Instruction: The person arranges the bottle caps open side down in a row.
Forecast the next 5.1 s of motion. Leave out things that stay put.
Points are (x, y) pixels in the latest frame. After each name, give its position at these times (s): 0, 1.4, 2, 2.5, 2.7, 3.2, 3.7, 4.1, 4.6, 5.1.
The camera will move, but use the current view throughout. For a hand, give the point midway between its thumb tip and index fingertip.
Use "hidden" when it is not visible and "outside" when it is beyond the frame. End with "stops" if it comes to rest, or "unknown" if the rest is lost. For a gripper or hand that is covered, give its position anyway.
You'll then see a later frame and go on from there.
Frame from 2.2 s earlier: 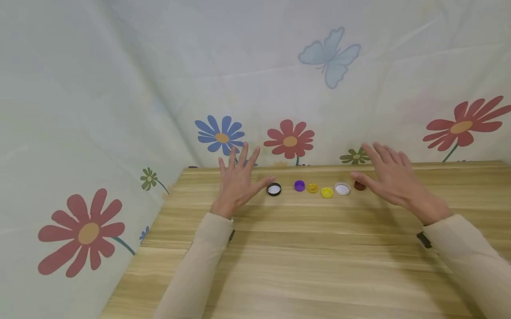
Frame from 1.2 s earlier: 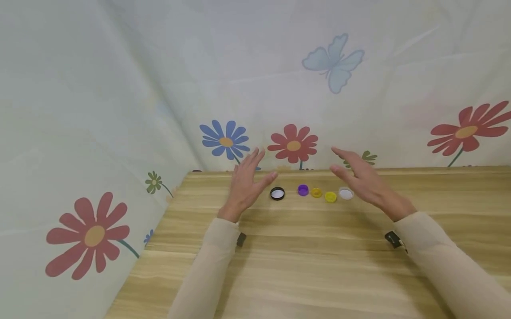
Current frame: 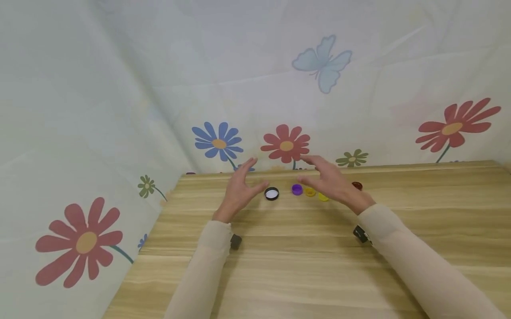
left hand: (257, 171) (260, 186) (262, 190) stops
right hand: (292, 167) (272, 183) (269, 189) stops

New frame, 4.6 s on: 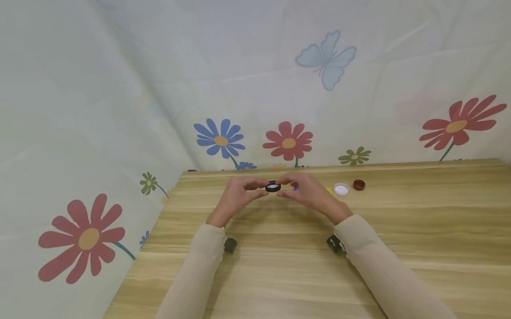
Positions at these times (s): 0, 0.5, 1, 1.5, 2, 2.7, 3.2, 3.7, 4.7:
black bottle cap with white liner: (273, 187) (273, 186) (273, 186) (272, 187) (272, 190) (274, 201) (274, 207) stops
left hand: (263, 188) (264, 188) (263, 183) (265, 187) (265, 190) (267, 202) (267, 207) stops
right hand: (271, 189) (272, 187) (272, 186) (271, 186) (270, 190) (271, 202) (271, 207) stops

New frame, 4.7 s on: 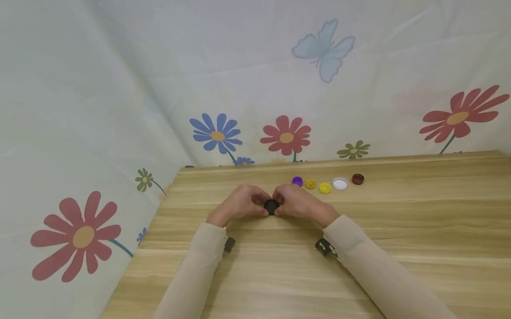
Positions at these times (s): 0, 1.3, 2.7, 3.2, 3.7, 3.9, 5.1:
left hand: (264, 206) (262, 205) (281, 174) (284, 174) (285, 176) (285, 177) (287, 180)
right hand: (269, 206) (268, 205) (293, 170) (294, 170) (294, 173) (294, 175) (294, 180)

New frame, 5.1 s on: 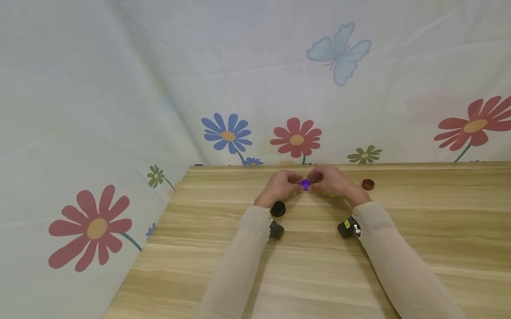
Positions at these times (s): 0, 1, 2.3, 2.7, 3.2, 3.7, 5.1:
purple bottle cap: (306, 183) (305, 182) (302, 176) (301, 176) (301, 177) (300, 180) (300, 201)
left hand: (296, 182) (296, 183) (294, 176) (293, 177) (293, 177) (294, 180) (292, 203)
right hand: (302, 182) (301, 182) (299, 176) (299, 176) (299, 175) (298, 178) (296, 202)

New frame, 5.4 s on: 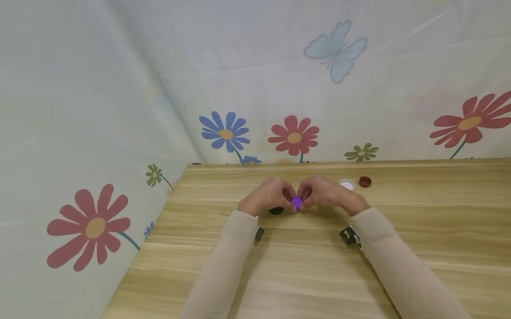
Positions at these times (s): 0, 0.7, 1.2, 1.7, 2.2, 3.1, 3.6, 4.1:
left hand: (291, 205) (290, 205) (290, 206) (288, 200) (298, 179) (306, 179) stops
right hand: (294, 203) (294, 204) (293, 205) (296, 196) (307, 175) (312, 179) (312, 183) (310, 185)

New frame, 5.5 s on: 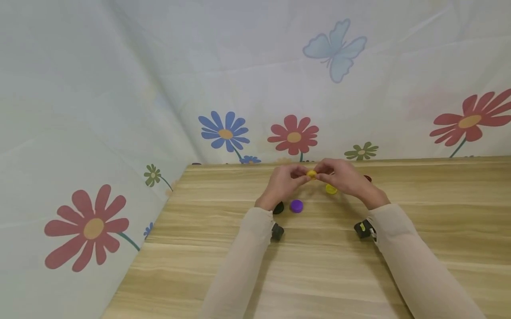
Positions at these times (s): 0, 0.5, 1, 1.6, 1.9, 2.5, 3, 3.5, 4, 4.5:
small orange-yellow bottle cap: (312, 174) (312, 175) (313, 175) (314, 178) (316, 185) (316, 192) (317, 196) (317, 200) (318, 202) (318, 205)
left hand: (303, 176) (305, 176) (305, 176) (306, 179) (307, 187) (307, 193) (309, 199) (309, 202) stops
right hand: (309, 175) (310, 173) (310, 175) (310, 179) (311, 186) (312, 192) (314, 198) (314, 202) stops

